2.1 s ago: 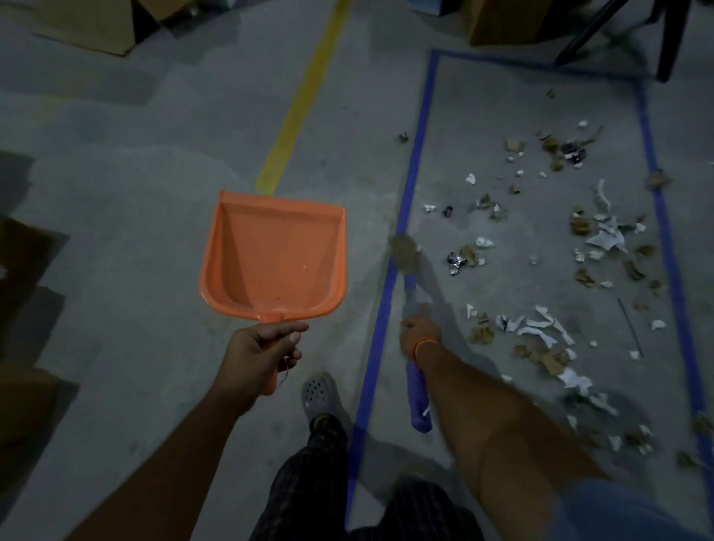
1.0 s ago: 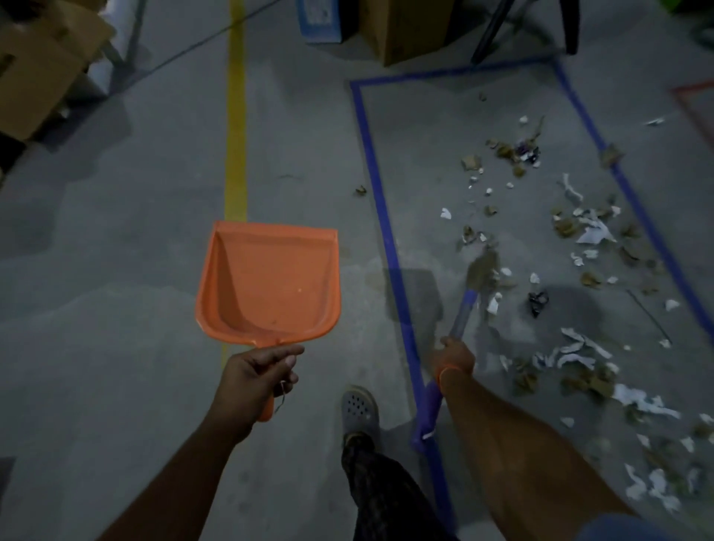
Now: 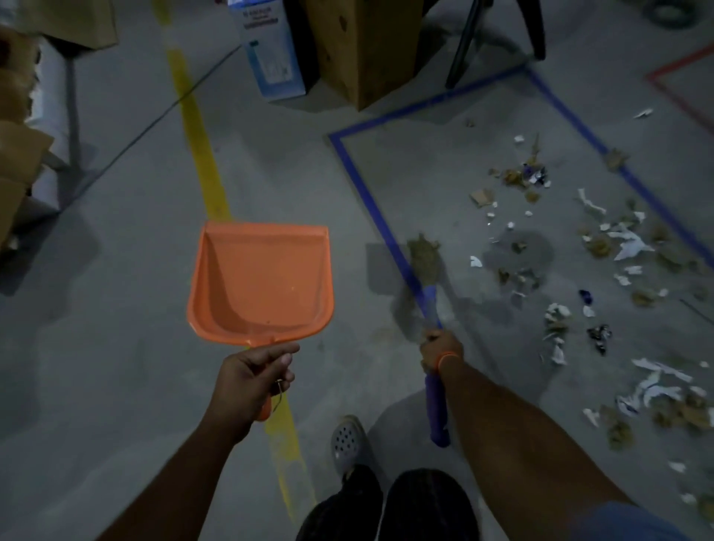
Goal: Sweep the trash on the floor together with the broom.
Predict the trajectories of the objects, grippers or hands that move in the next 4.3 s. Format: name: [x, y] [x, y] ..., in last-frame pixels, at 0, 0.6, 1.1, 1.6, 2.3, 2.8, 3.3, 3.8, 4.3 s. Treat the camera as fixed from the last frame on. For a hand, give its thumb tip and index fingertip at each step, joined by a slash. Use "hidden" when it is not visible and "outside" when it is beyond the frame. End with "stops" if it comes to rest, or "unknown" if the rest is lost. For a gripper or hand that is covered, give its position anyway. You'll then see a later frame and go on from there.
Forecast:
left hand: [288, 360]/[296, 349] [355, 213]/[364, 209] [383, 113]/[392, 110] [378, 36]/[386, 35] outside outside outside outside outside
right hand: [423, 346]/[422, 337] [443, 275]/[446, 272] [449, 199]/[452, 192] [458, 149]/[462, 155] [435, 60]/[439, 64] [476, 106]/[482, 112] [433, 108]/[439, 110] [474, 114]/[482, 121] [524, 69]/[531, 71]

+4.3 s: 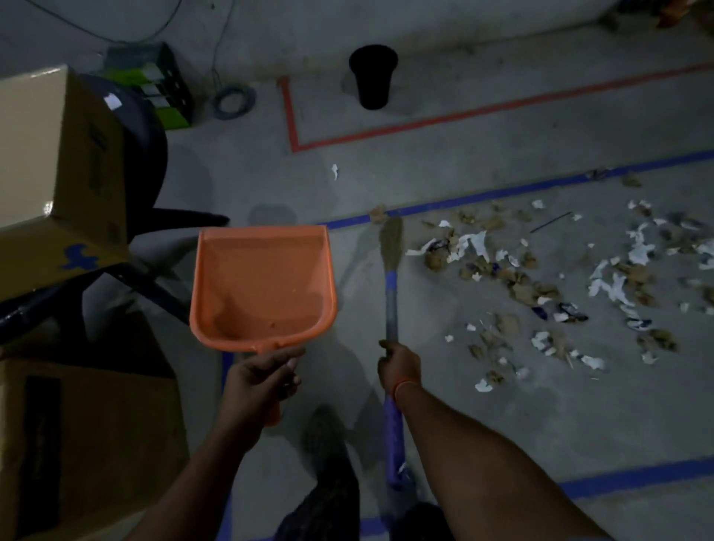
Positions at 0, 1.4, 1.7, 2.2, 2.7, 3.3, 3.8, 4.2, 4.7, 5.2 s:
left hand: [293, 365]/[302, 352] [233, 133]/[238, 122] [247, 130]/[252, 123] [255, 162]/[262, 158] [275, 187]/[283, 183] [384, 187]/[394, 184] [418, 203]/[427, 202] [424, 205]/[433, 204] [425, 177]/[435, 175] [419, 150]/[427, 151]
right hand: [383, 363]/[379, 346] [295, 168]/[296, 166] [315, 187]/[317, 184] [340, 234]/[348, 229] [362, 250]/[367, 245] [475, 282]/[478, 275] [457, 333]/[455, 324] [499, 326]/[502, 314] [454, 282]/[454, 272] [467, 245]/[474, 242]

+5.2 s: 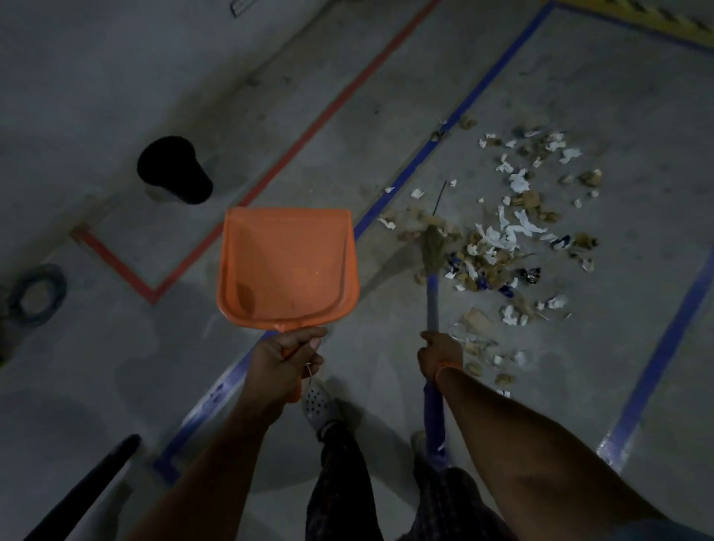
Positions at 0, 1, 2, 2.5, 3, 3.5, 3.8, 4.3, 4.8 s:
left hand: [314, 341]/[324, 334] [217, 198]/[226, 193] [262, 55]/[268, 52] [252, 0]/outside outside outside outside outside outside
right hand: [422, 350]/[423, 334] [313, 234]/[323, 224] [327, 140]/[333, 137] [323, 97]/[337, 99] [341, 62]/[350, 65] [372, 46]/[385, 51] [383, 29]/[394, 32] [401, 21]/[409, 32] outside

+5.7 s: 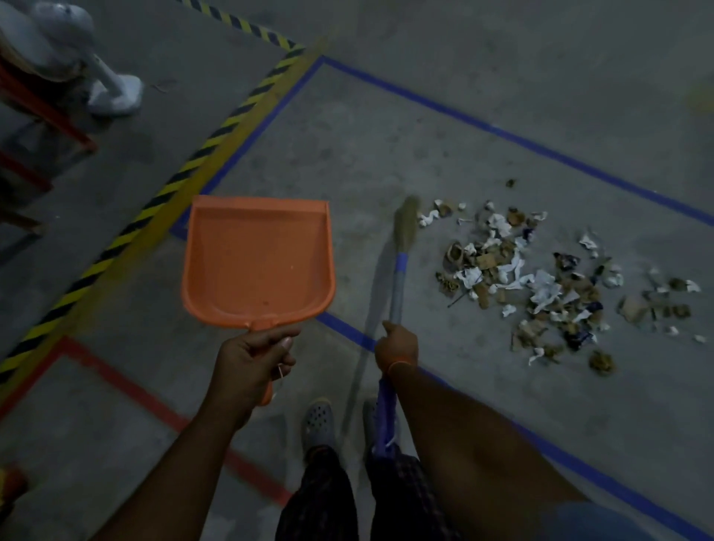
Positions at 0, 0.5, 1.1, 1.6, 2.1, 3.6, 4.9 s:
left hand: [287, 343]/[296, 333] [287, 312]/[296, 303] [341, 302]/[351, 297] [364, 321]/[378, 318] [401, 362]/[415, 358] [415, 273]/[431, 270] [426, 25]/[435, 28]
right hand: [386, 339]/[387, 323] [392, 307]/[396, 299] [464, 330]/[470, 320] [409, 394]/[412, 377] [497, 417]/[502, 402] [503, 387]/[506, 365] [442, 167]/[454, 167]

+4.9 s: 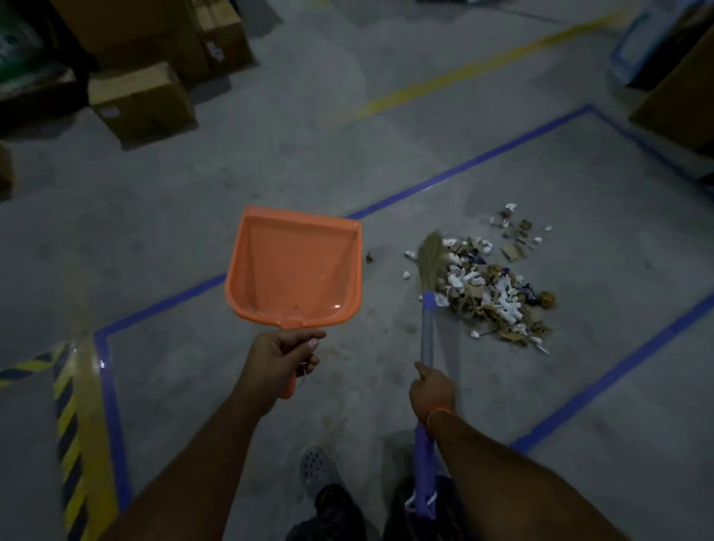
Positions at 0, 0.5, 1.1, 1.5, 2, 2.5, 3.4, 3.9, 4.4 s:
left hand: [314, 344]/[323, 337] [268, 290]/[278, 285] [317, 165]/[326, 163] [339, 117]/[347, 117] [375, 76]/[381, 78] [439, 50]/[445, 54] [462, 31]/[465, 34] [467, 19]/[471, 22] [470, 16]/[474, 18]
right hand: [418, 384]/[416, 365] [341, 328]/[344, 319] [373, 259]/[380, 252] [378, 215]/[385, 215] [387, 166]/[393, 161] [415, 136]/[421, 139] [451, 100]/[456, 104] [455, 73]/[462, 79] [474, 103]/[479, 104]

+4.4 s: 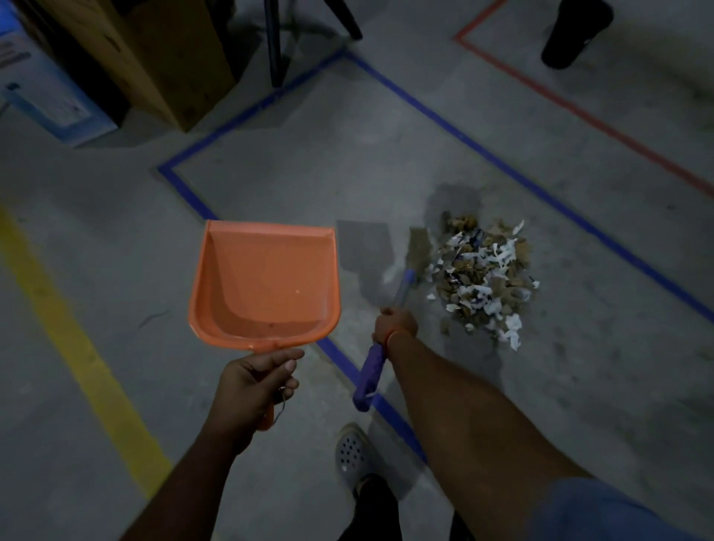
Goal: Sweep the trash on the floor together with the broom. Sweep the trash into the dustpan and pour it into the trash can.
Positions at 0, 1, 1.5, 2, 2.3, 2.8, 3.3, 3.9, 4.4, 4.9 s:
left hand: [292, 364]/[300, 353] [503, 479]/[511, 466] [645, 455]/[654, 446] [702, 368]/[700, 359] outside outside outside outside [703, 256]/[699, 252] [638, 254]/[634, 250]
right hand: [379, 321]/[376, 313] [578, 475]/[560, 451] outside outside outside outside outside outside [662, 177]/[660, 173] [611, 195]/[600, 195]

